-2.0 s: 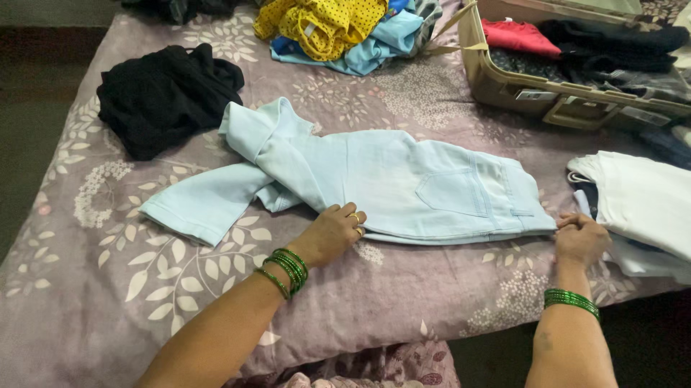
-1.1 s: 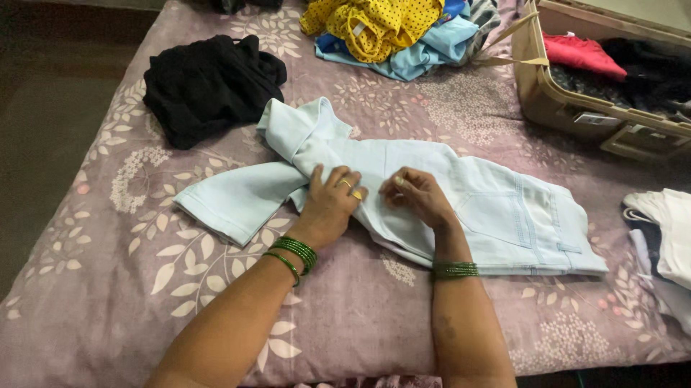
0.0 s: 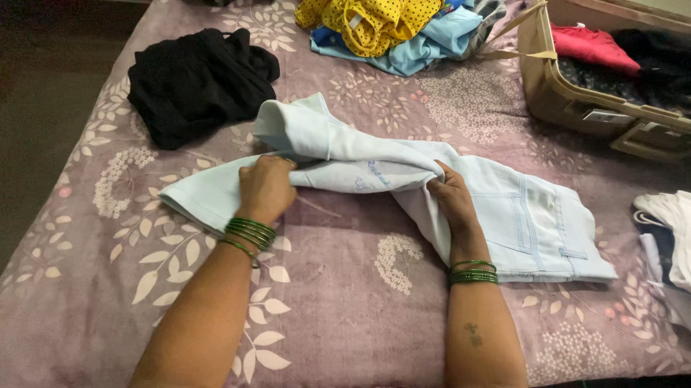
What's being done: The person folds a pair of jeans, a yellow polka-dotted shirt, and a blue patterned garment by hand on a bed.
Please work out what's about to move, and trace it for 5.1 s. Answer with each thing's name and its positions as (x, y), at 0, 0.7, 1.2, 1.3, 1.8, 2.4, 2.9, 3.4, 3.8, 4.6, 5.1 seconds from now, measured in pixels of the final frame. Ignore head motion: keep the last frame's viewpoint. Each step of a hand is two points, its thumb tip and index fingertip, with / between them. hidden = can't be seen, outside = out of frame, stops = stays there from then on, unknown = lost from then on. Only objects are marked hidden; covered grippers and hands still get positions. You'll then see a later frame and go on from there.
light blue jeans: (416, 178) (409, 177) (404, 185) (402, 184) (396, 188) (379, 192) (368, 187) (350, 197) (348, 197) (341, 188) (345, 193)
left hand: (289, 184)/(295, 166) (187, 116)/(160, 90) (300, 182)/(273, 197) (287, 187)/(250, 145) (148, 122)/(191, 131) (72, 133)/(19, 115) (278, 205)/(269, 212) (259, 155)/(254, 138) (292, 186)/(285, 144) (91, 118)/(97, 103) (56, 116)/(76, 113)
right hand: (424, 179)/(414, 165) (402, 197)/(393, 187) (396, 227)/(388, 219) (396, 231)/(390, 226) (397, 222)/(378, 228) (350, 233)/(346, 231) (329, 183)/(333, 198) (289, 196)/(282, 181) (267, 244)/(257, 226) (277, 206)/(266, 198) (272, 228)/(267, 224)

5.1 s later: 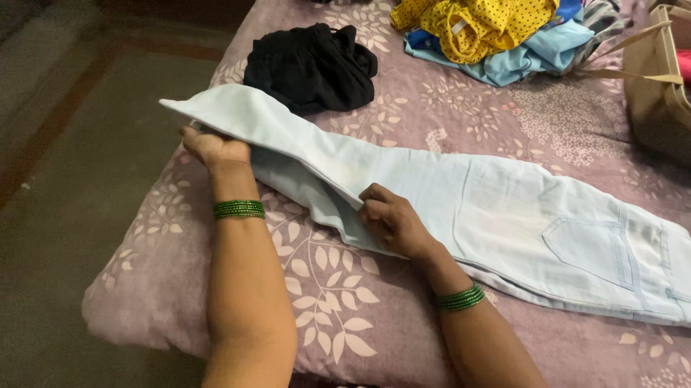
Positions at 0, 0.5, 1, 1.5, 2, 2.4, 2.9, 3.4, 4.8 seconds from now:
light blue jeans: (437, 198) (431, 200) (430, 194) (425, 194) (419, 200) (397, 200) (406, 197) (403, 195) (398, 199)
left hand: (191, 96)/(201, 94) (297, 159)/(307, 193) (265, 162)/(251, 135) (182, 152)/(148, 122) (207, 154)/(192, 135) (191, 138)/(115, 114) (150, 136)/(169, 118) (135, 132)/(146, 121) (169, 140)/(145, 119)
right hand: (367, 222)/(364, 218) (342, 226)/(342, 214) (357, 206)/(350, 194) (335, 236)/(330, 225) (325, 223)/(322, 208) (237, 170)/(233, 139) (222, 159)/(208, 129) (191, 155)/(188, 145) (314, 225)/(300, 200)

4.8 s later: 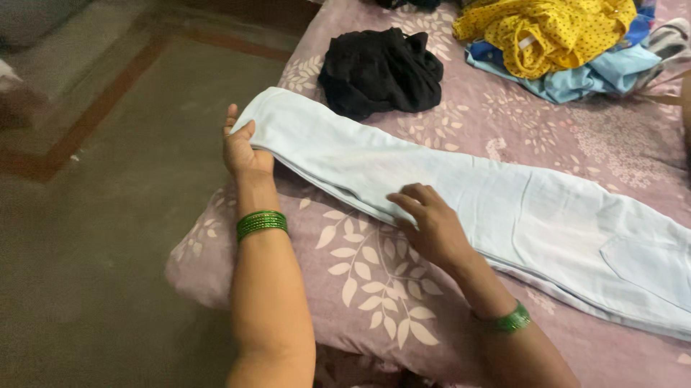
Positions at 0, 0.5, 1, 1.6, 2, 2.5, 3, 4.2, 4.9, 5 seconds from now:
light blue jeans: (475, 205) (489, 212) (480, 212) (543, 233) (586, 247) (600, 256) (605, 263) (615, 269) stops
left hand: (253, 126)/(233, 104) (244, 127)/(227, 108) (239, 112)/(222, 90) (391, 126)/(386, 78) (600, 310)/(646, 285) (568, 274)/(581, 261) (513, 253)/(531, 232) (543, 317)/(571, 295) (547, 248)/(535, 196) (549, 247)/(535, 194)
right hand: (398, 220)/(389, 195) (448, 255)/(442, 237) (470, 227)/(474, 200) (496, 228)/(485, 206) (629, 241)/(573, 240) (548, 244)/(545, 219) outside outside outside outside

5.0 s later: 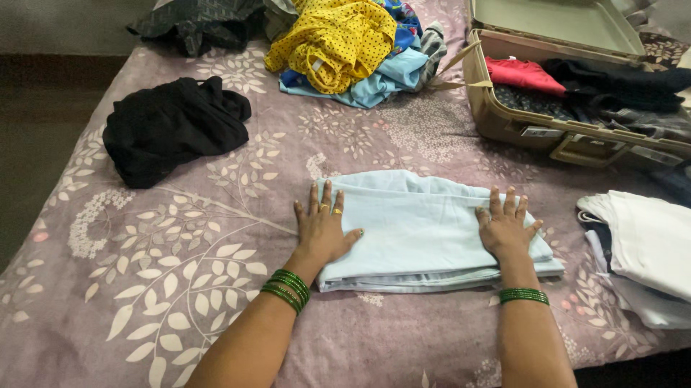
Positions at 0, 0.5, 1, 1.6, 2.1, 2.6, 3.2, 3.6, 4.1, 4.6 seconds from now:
light blue jeans: (423, 233) (433, 231) (420, 232) (374, 245) (387, 228) (408, 243) (412, 238) (412, 239) (406, 240) (420, 239)
left hand: (361, 233)/(339, 189) (343, 219)/(317, 209) (335, 216)/(337, 187) (327, 213)/(328, 164) (439, 234)/(421, 185) (413, 250)/(419, 221) (419, 292)/(421, 244) (423, 301)/(423, 247) (425, 293)/(421, 250) (418, 278)/(419, 252)
right hand: (479, 209)/(495, 187) (376, 212)/(392, 187) (363, 212)/(371, 192) (323, 223)/(309, 217) (468, 221)/(429, 216) (447, 242)/(445, 202) (478, 239)/(462, 209) (457, 212)/(463, 186) (425, 221)/(446, 195) (460, 221)/(451, 231)

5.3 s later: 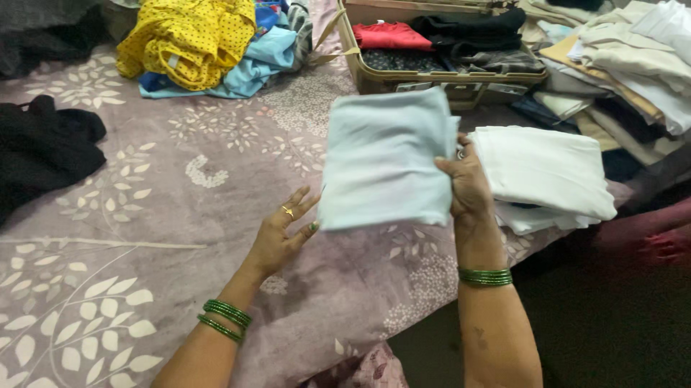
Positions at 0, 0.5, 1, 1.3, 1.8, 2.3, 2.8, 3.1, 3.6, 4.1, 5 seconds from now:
light blue jeans: (389, 162) (579, 159) (567, 158) (412, 136) stops
yellow polka-dotted shirt: (189, 40) (189, 40) (189, 40) (189, 40) (189, 40) (189, 40) (189, 40) (189, 40) (184, 21) stops
left hand: (319, 226)/(319, 195) (486, 231)/(488, 196) (434, 213)/(445, 197) (366, 197)/(394, 191) (211, 195)/(248, 189) (100, 175)/(109, 165) (88, 168)/(95, 161) (118, 147)/(149, 133) (125, 144)/(159, 132) stops
right hand: (438, 158)/(450, 133) (563, 196)/(596, 207) (540, 192)/(571, 205) (480, 190)/(501, 192) (273, 179)/(274, 173) (169, 163)/(167, 158) (124, 147)/(125, 137) (167, 118)/(173, 111) (191, 84)/(201, 64) (193, 89)/(200, 65) (190, 90)/(191, 64)

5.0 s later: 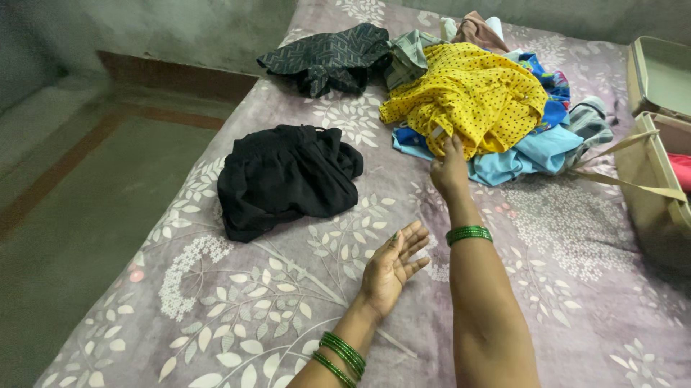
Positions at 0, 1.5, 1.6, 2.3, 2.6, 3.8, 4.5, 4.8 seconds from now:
yellow polka-dotted shirt: (466, 97) (422, 281) (421, 273) outside (472, 387) (467, 333) (490, 315) (490, 324)
left hand: (395, 231)/(418, 222) (394, 250)/(397, 228) (401, 259)/(403, 229) (499, 383)/(497, 324) (482, 387)/(479, 307) (408, 274)/(390, 242) (373, 236)/(378, 229) (401, 249)/(410, 244)
right hand: (437, 160)/(451, 136) outside outside/(380, 385) (596, 349)/(565, 317) (529, 363)/(536, 337) (538, 326)/(556, 295) outside (618, 325)/(630, 303)

